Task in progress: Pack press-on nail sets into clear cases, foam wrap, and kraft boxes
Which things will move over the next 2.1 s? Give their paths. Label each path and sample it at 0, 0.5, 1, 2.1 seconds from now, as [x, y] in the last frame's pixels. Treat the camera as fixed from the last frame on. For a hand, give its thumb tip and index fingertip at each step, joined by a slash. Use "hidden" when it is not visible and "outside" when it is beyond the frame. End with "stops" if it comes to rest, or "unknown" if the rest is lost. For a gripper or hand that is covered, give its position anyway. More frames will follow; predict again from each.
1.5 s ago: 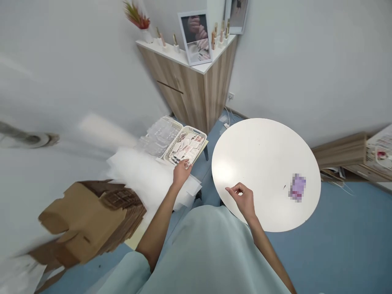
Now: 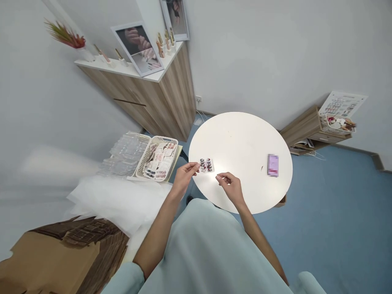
white card of dark press-on nails: [206, 165] [230, 174] [226, 174] [220, 174]
left hand: [201, 165]/[200, 165] [227, 179]/[227, 181] [221, 176]/[227, 176] [214, 176]/[222, 175]
right hand: [217, 176]/[217, 178] [241, 171]/[238, 175] [233, 166]/[232, 169] [230, 169]/[229, 175]

